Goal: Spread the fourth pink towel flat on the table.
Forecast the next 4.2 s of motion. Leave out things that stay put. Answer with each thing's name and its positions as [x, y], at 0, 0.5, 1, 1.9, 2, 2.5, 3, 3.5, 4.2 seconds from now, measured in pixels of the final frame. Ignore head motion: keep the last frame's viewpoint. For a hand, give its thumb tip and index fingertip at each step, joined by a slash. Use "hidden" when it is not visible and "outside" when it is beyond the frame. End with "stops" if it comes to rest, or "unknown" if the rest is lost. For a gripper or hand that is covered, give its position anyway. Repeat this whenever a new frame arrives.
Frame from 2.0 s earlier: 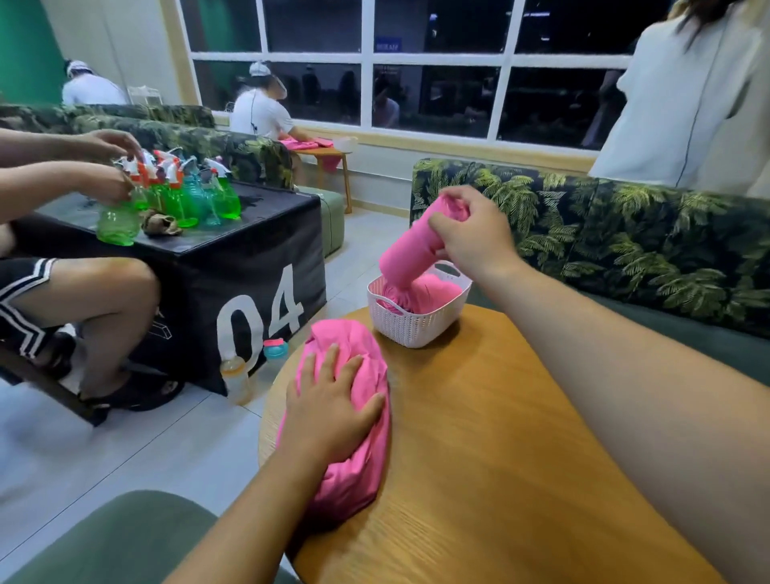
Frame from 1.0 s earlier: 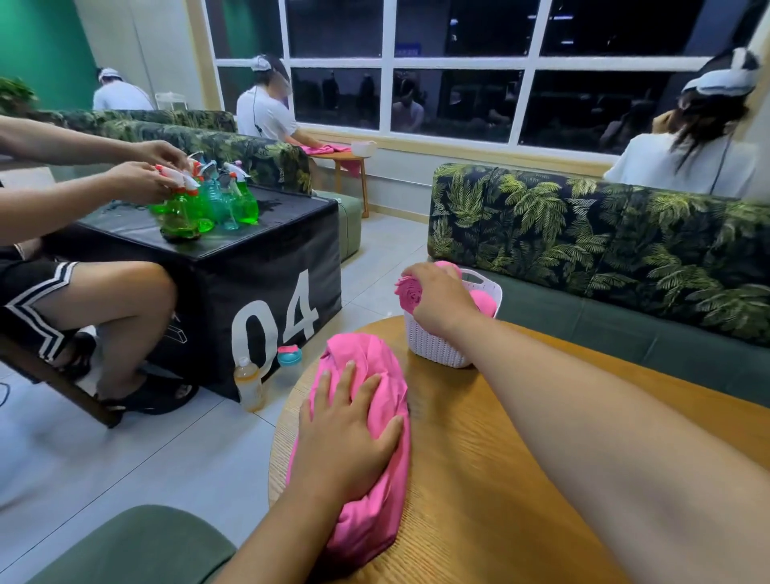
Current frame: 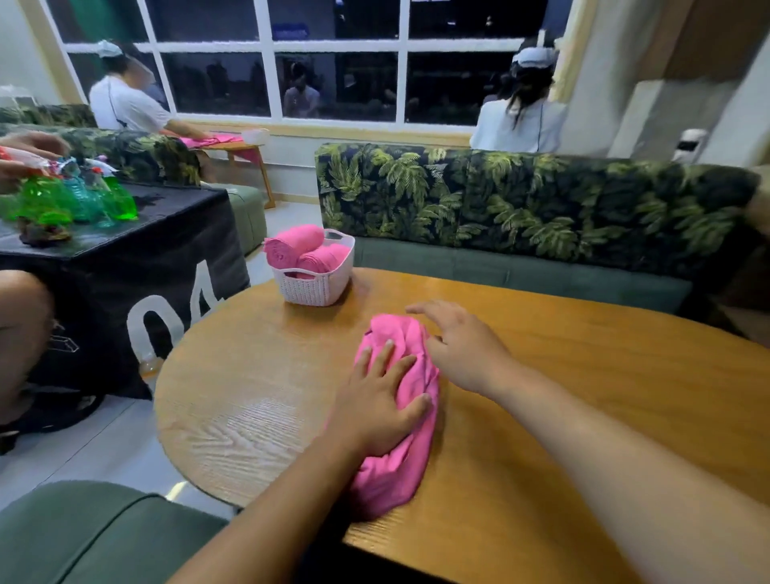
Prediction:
large pink towel: [396, 409] [533, 465] [538, 466] [566, 439] [558, 432] [577, 433] [539, 444] [550, 451] [560, 463]
left hand: [426, 394]/[412, 352] [504, 395]/[517, 390] [459, 379]/[483, 380] [525, 439]/[522, 433] [532, 395]/[500, 394] [446, 373]/[444, 386] [511, 418]/[485, 383] [404, 377]/[398, 373] [428, 406]/[435, 402]
right hand: [432, 335]/[408, 312] [561, 463]/[537, 429] [565, 464]/[568, 446] [613, 382]/[621, 356] [605, 399]/[605, 391] [730, 401]/[706, 394] [546, 439]/[585, 376] [709, 449]/[682, 412] [633, 455]/[628, 446]

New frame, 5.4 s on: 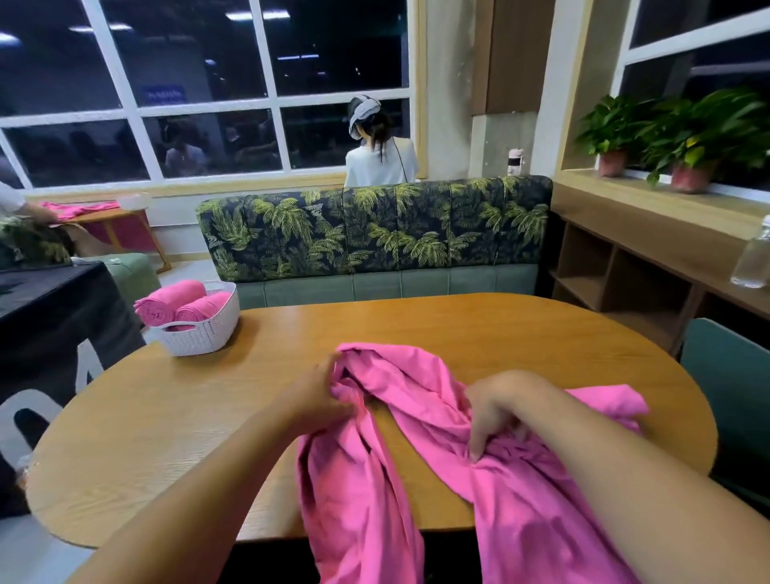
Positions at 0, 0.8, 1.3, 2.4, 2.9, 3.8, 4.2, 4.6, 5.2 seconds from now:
large pink towel: [439, 434] [406, 380] [388, 338] [377, 375] [370, 384] [371, 367] [375, 354] [376, 345] [381, 347]
left hand: [352, 406]/[347, 363] [376, 367]/[368, 363] [384, 339]/[379, 335] [367, 355]/[369, 344] [325, 355]/[321, 357] [412, 325]/[419, 320] [427, 320]/[423, 313] [422, 318]/[416, 310] [416, 317]/[410, 307]
right hand: [475, 459]/[492, 425] [444, 338]/[434, 343] [419, 308]/[404, 283] [400, 356]/[412, 328] [455, 351]/[456, 333] [438, 333]/[427, 328] [450, 303]/[452, 300] [433, 308]/[439, 297] [465, 306]/[451, 288]

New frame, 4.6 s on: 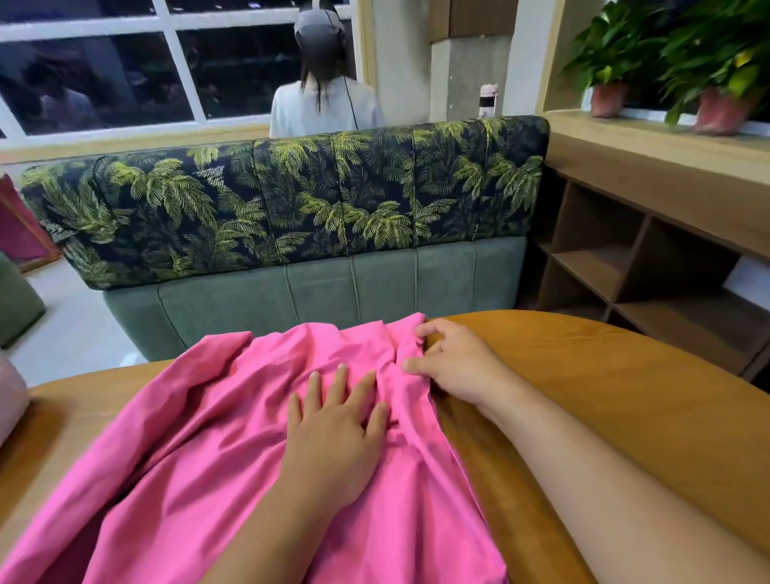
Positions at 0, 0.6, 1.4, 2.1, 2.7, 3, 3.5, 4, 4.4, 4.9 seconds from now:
large pink towel: [295, 464] [307, 461] [306, 461] [322, 476] [328, 478] [331, 473] [308, 476] [307, 534] outside outside
left hand: [382, 405]/[372, 369] [371, 396]/[360, 363] [361, 394]/[347, 365] [185, 383]/[178, 397] [194, 389]/[198, 405] [206, 386]/[201, 384] [55, 401]/[75, 389] [67, 480]/[48, 483] outside outside
right hand: [402, 366]/[411, 338] [460, 354]/[432, 320] [481, 351]/[461, 308] [377, 384]/[377, 349] [379, 384]/[378, 349] [379, 383]/[379, 347] [384, 379]/[382, 344] [408, 390]/[405, 360] outside/[345, 553] outside

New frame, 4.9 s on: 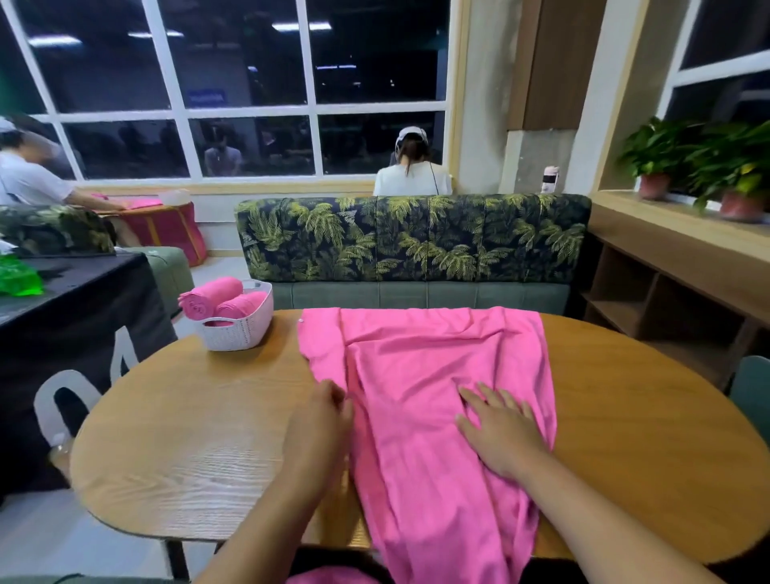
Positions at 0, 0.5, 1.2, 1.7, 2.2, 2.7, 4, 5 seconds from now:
large pink towel: [439, 427] [450, 439] [434, 443] [407, 441] [408, 435] [426, 408] [431, 436] [449, 441]
left hand: [345, 406]/[342, 412] [349, 418]/[338, 406] [299, 369]/[304, 378] [225, 399]/[226, 391] [350, 410]/[335, 384] [354, 363]/[346, 342] [474, 426]/[452, 394] [433, 420]/[409, 392]
right hand: [457, 412]/[461, 381] [460, 413]/[459, 385] [461, 412]/[459, 386] [484, 392]/[482, 371] [480, 415]/[494, 384] [495, 363]/[500, 343] [593, 457]/[605, 464] [555, 431]/[548, 407]

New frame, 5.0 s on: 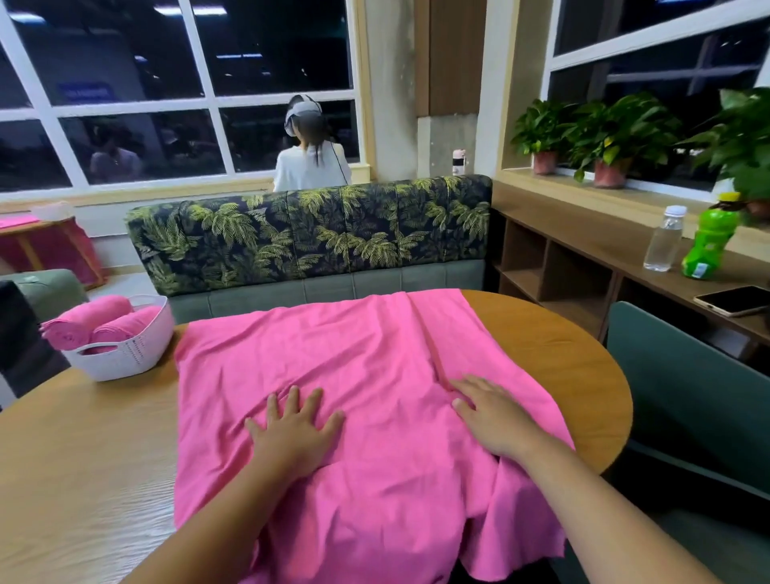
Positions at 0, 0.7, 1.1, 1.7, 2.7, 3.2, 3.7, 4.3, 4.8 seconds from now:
large pink towel: [361, 427] [367, 389] [360, 405] [388, 404] [353, 408] [350, 399] [355, 381] stops
left hand: [341, 411]/[320, 387] [325, 350]/[311, 334] [337, 381]/[334, 381] [234, 417]/[232, 418] [80, 464]/[82, 449] [251, 417]/[246, 401] [243, 406]/[238, 386] [262, 412]/[260, 393] [271, 419]/[262, 393]
right hand: [456, 398]/[451, 377] [450, 346]/[451, 330] [374, 387]/[382, 361] [377, 397]/[384, 366] [378, 395]/[384, 366] [385, 385]/[390, 358] [392, 366]/[401, 345] [255, 443]/[265, 401] [462, 380]/[479, 355]

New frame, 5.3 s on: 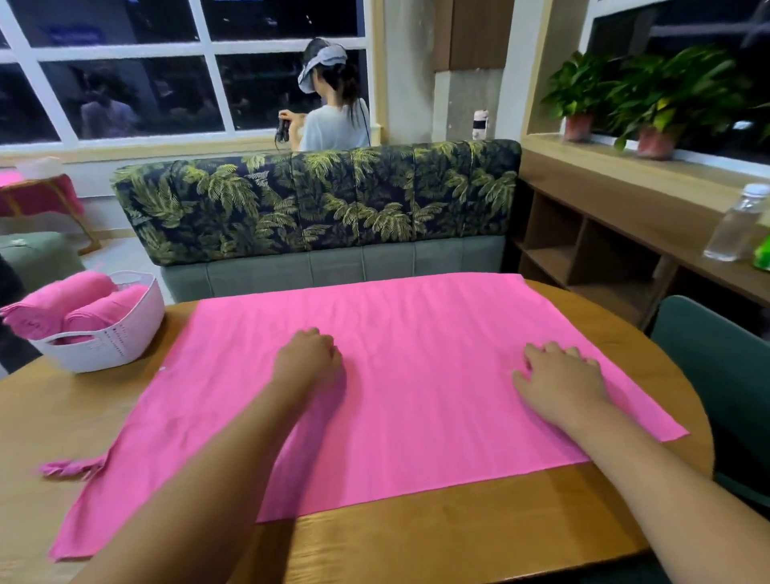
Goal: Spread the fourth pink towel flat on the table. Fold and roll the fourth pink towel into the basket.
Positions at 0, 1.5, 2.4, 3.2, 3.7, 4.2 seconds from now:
large pink towel: [367, 385] [376, 363] [382, 366] [380, 384] [374, 384] [379, 394]
left hand: [332, 350]/[325, 356] [348, 321]/[341, 322] [237, 304]/[224, 296] [227, 359]/[213, 342] [237, 423]/[224, 384] [248, 453]/[254, 440]
right hand: [515, 366]/[526, 354] [437, 288]/[439, 278] [423, 293]/[435, 275] [482, 335]/[500, 314] [495, 387]/[508, 349] [514, 433]/[487, 391]

